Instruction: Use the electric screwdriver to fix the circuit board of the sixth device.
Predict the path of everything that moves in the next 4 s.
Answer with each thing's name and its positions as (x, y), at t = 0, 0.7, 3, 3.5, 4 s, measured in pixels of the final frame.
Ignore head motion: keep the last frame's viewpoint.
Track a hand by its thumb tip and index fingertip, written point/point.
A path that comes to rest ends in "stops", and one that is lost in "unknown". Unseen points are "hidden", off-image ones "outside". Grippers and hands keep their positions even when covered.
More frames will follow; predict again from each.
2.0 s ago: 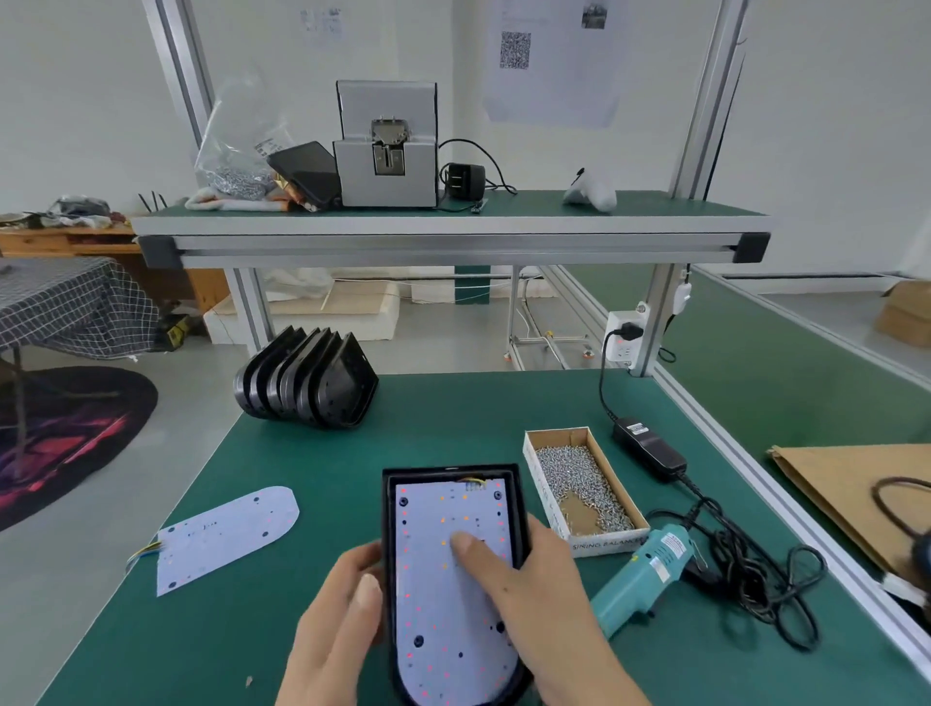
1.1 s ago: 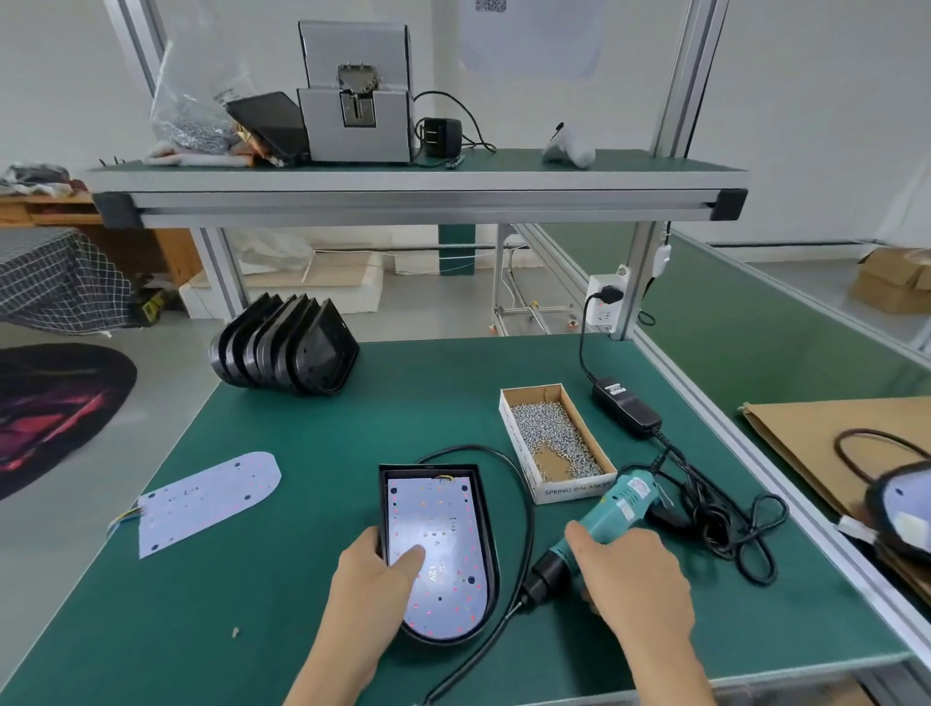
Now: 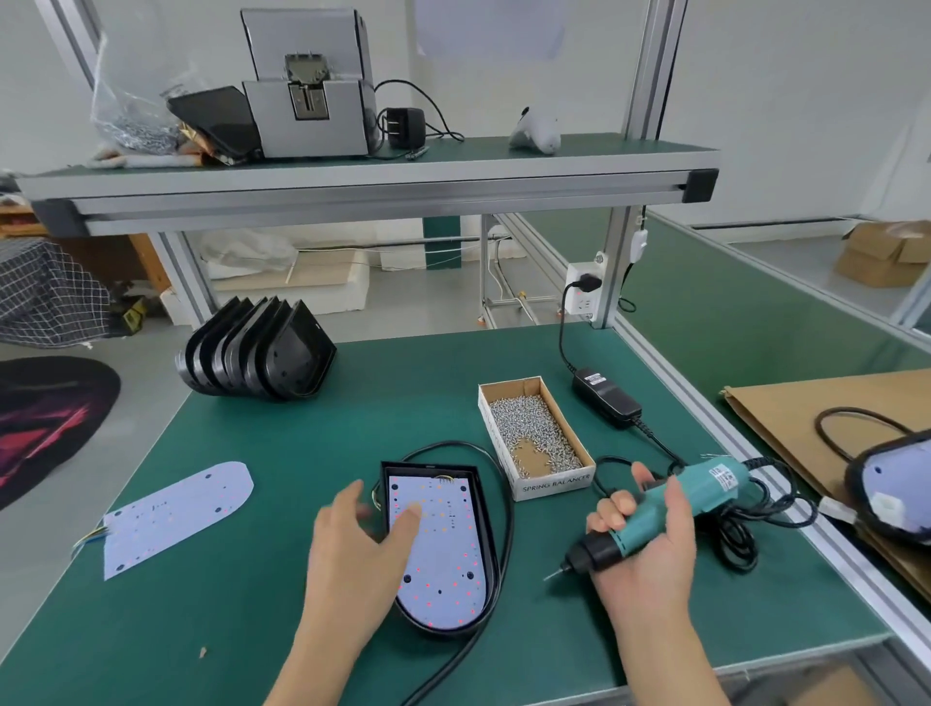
teal electric screwdriver: (659, 514) (657, 497) hidden hidden (609, 505)
small silver screw: hidden hidden (471, 519) (473, 532) (470, 542)
left hand: (410, 508)/(381, 490) (523, 446)/(529, 445) (461, 513)/(470, 537) (455, 529)/(465, 537) (344, 529)/(346, 537)

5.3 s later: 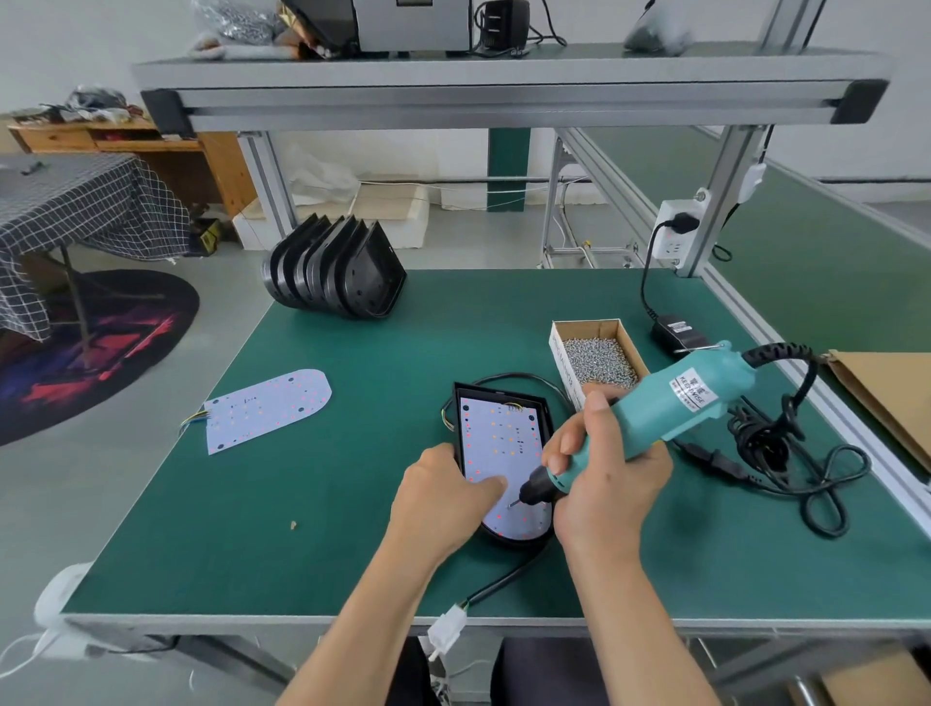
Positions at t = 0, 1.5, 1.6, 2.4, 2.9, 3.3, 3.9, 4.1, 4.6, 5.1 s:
teal electric screwdriver: (643, 418) (630, 418) (636, 417) (730, 469) (726, 486) (723, 487) (722, 485) (722, 486) (716, 461) (701, 421)
left hand: (496, 477)/(469, 480) (495, 477)/(468, 480) (495, 478)/(470, 479) (476, 400)/(462, 415) (599, 379)/(606, 381) (597, 386)/(603, 386) (611, 374)/(608, 382) (619, 367)/(622, 370) (527, 434)/(529, 436) (496, 438)/(506, 477)
right hand: (593, 394)/(586, 399) (571, 398)/(568, 404) (585, 395)/(576, 392) (749, 426)/(720, 409) (742, 440)/(723, 437) (733, 442)/(714, 438) (729, 441)/(713, 438) (729, 441)/(710, 437) (729, 412)/(708, 413) (724, 372)/(698, 378)

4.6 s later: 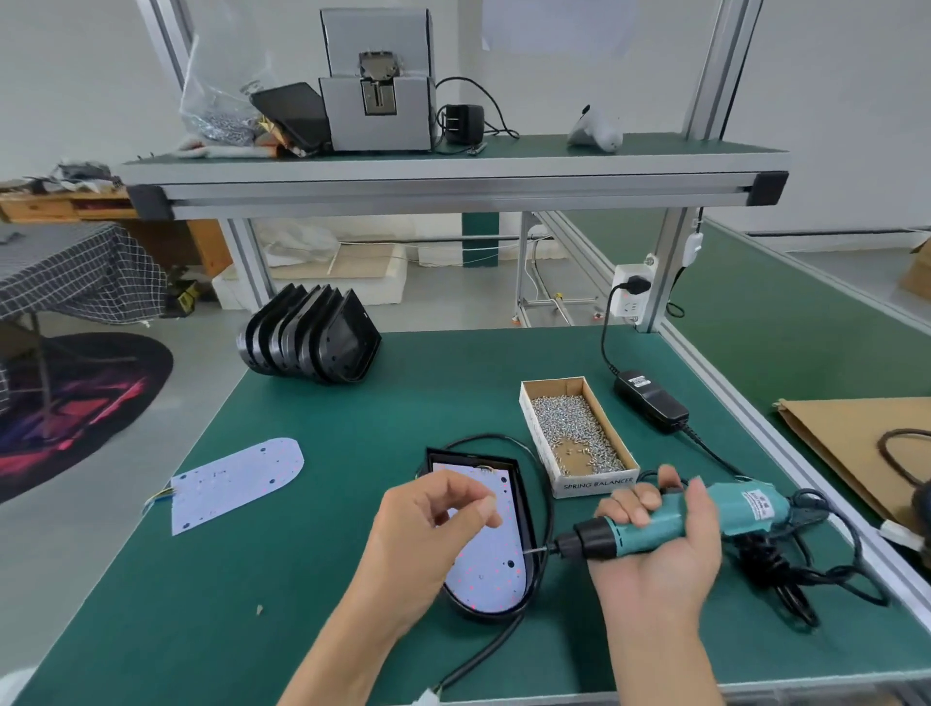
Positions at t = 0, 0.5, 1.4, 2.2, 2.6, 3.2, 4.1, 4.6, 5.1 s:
teal electric screwdriver: (673, 521) (651, 485) (653, 491) (608, 450) (591, 435) (600, 421) (584, 414) (575, 414) (570, 415)
small silver screw: hidden (480, 521) (482, 531) (461, 495) (453, 481) (455, 471) (449, 474) (445, 477) (442, 478)
left hand: (491, 504)/(495, 505) (464, 508)/(473, 550) (472, 514)/(480, 557) (416, 487)/(406, 481) (447, 507)/(432, 509) (452, 491)/(428, 511) stops
right hand: (681, 471)/(663, 474) (668, 438)/(644, 445) (666, 438)/(645, 449) unknown

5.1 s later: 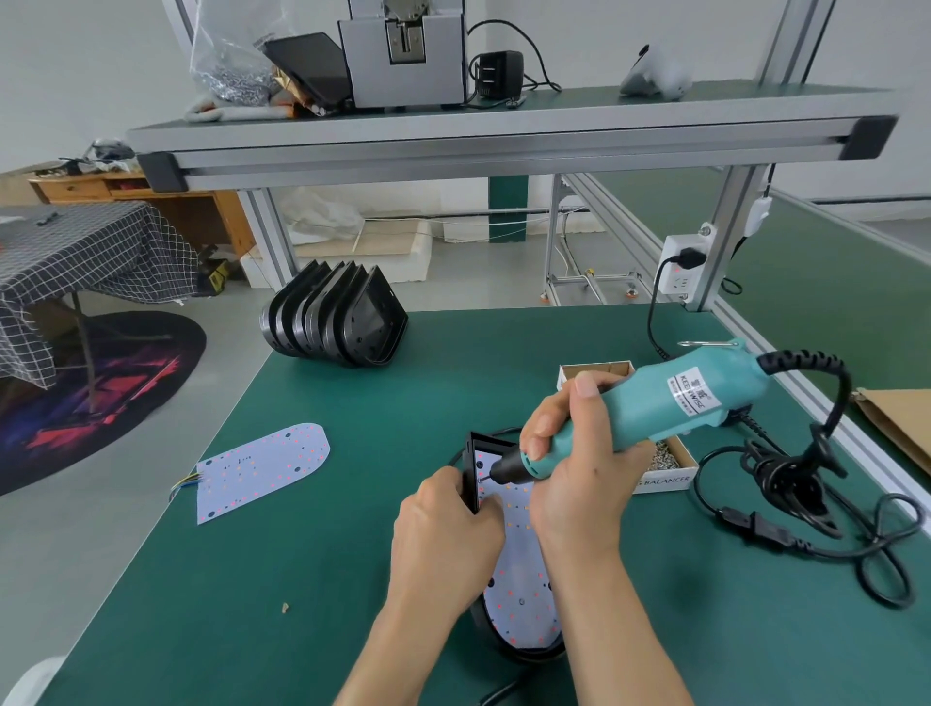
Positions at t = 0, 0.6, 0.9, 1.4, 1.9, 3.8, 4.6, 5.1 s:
teal electric screwdriver: (634, 412) (723, 425) (761, 535) (764, 573) (760, 574) (740, 497) (728, 465) (721, 448)
small silver screw: hidden hidden hidden hidden hidden (528, 518) (544, 501) (552, 493)
left hand: (481, 491)/(457, 513) (482, 494)/(441, 528) (470, 427)/(459, 435) (598, 424)/(608, 429) (612, 427)/(611, 434) (514, 498)/(526, 540) (548, 516)/(554, 505) (491, 519)/(466, 516)
right hand: (576, 381)/(574, 394) (676, 374)/(659, 381) (760, 479)/(733, 483) (779, 514)/(749, 517) (769, 518)/(744, 519) (770, 439)/(738, 451) unknown

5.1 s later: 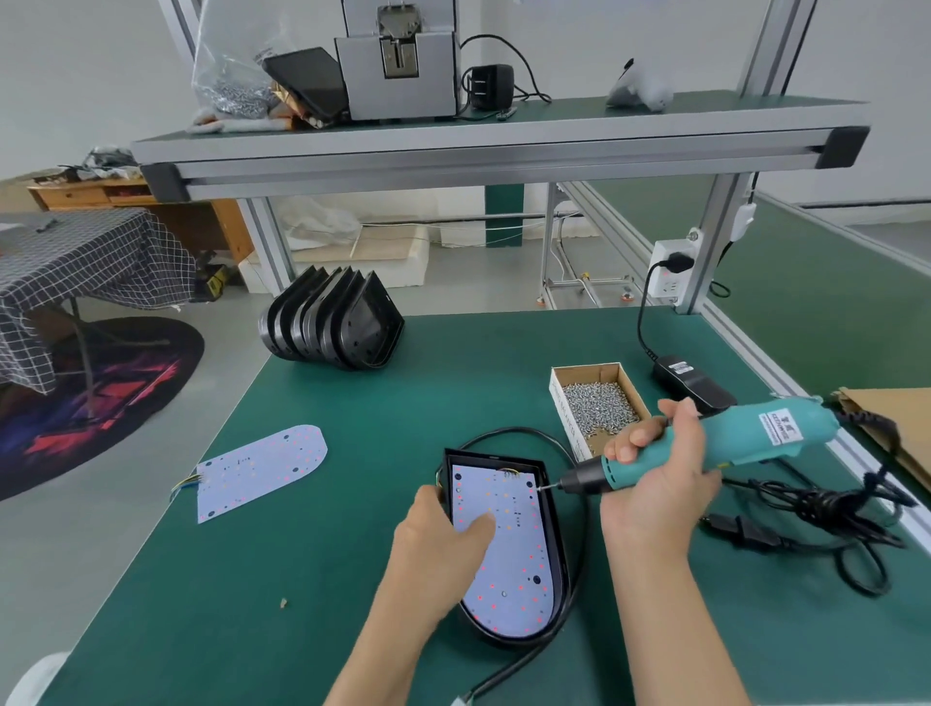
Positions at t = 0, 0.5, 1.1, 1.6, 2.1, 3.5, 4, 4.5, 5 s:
black casing with white LED circuit board: (505, 544) (511, 539) (513, 539) (514, 539) (514, 538) (511, 539) (502, 536) (460, 510) (455, 481)
teal electric screwdriver: (701, 444) (688, 428) (694, 428) (687, 428) (689, 432) (681, 432) (738, 440) (711, 507) (665, 508)
left hand: (483, 515)/(459, 513) (484, 510)/(466, 514) (485, 510)/(471, 513) (487, 509)/(471, 514) (487, 512)/(473, 515) (484, 512)/(471, 516) (475, 513)/(466, 515) (442, 490)/(432, 476) (433, 468)/(430, 442)
right hand: (674, 399)/(661, 409) (645, 392)/(637, 405) (650, 394)/(640, 407) (644, 396)/(637, 408) (645, 398)/(641, 416) (637, 398)/(631, 406) (697, 395)/(683, 409) (704, 473)/(693, 477) (633, 503)/(707, 492)

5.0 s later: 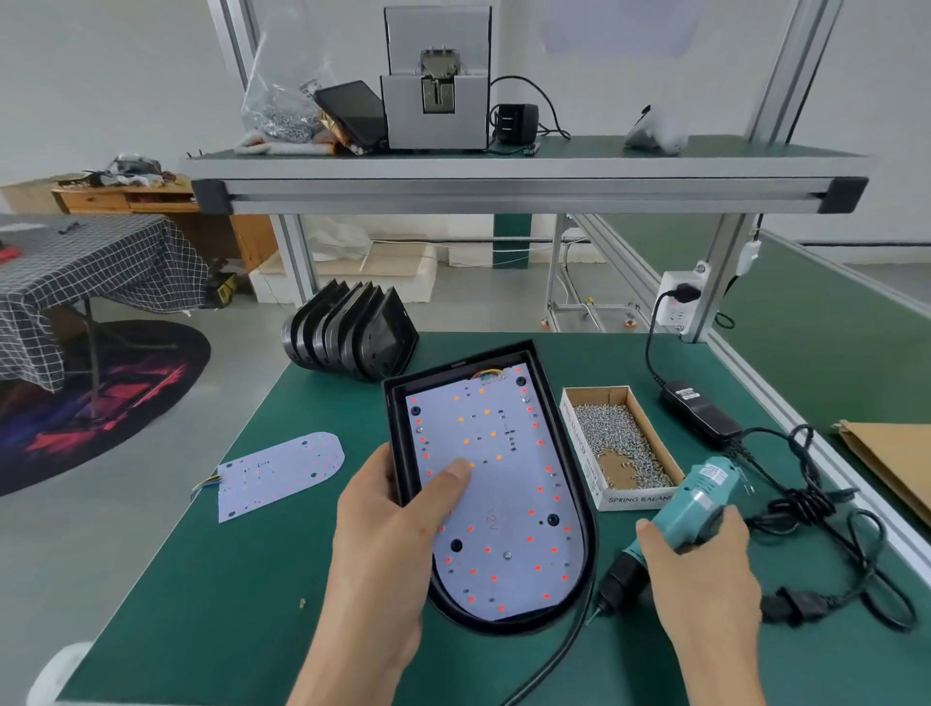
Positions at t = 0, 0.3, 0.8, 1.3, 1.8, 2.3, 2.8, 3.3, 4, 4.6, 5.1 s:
black casing with white LED circuit board: (490, 485) (504, 490) (556, 528) (577, 582) (594, 581) (675, 473) (602, 474) (593, 528) (597, 664) outside outside
teal electric screwdriver: (672, 528) (674, 544) (733, 522) stops
left hand: (465, 474)/(461, 450) (478, 477)/(473, 450) (526, 496)/(518, 475) (543, 463)/(531, 508) (565, 466)/(525, 545) (555, 528)/(545, 497) (507, 588)/(509, 591) (491, 557)/(502, 564) (507, 501)/(503, 481) (712, 609)/(680, 661) outside/(870, 670)
right hand: (642, 521)/(714, 514) (655, 527)/(706, 531) (657, 455)/(610, 433) (606, 470)/(600, 452) (617, 511)/(640, 445) (707, 487)/(689, 454) (646, 491)/(629, 472) (615, 537)/(610, 506) (656, 685)/(655, 661) outside outside/(872, 651)

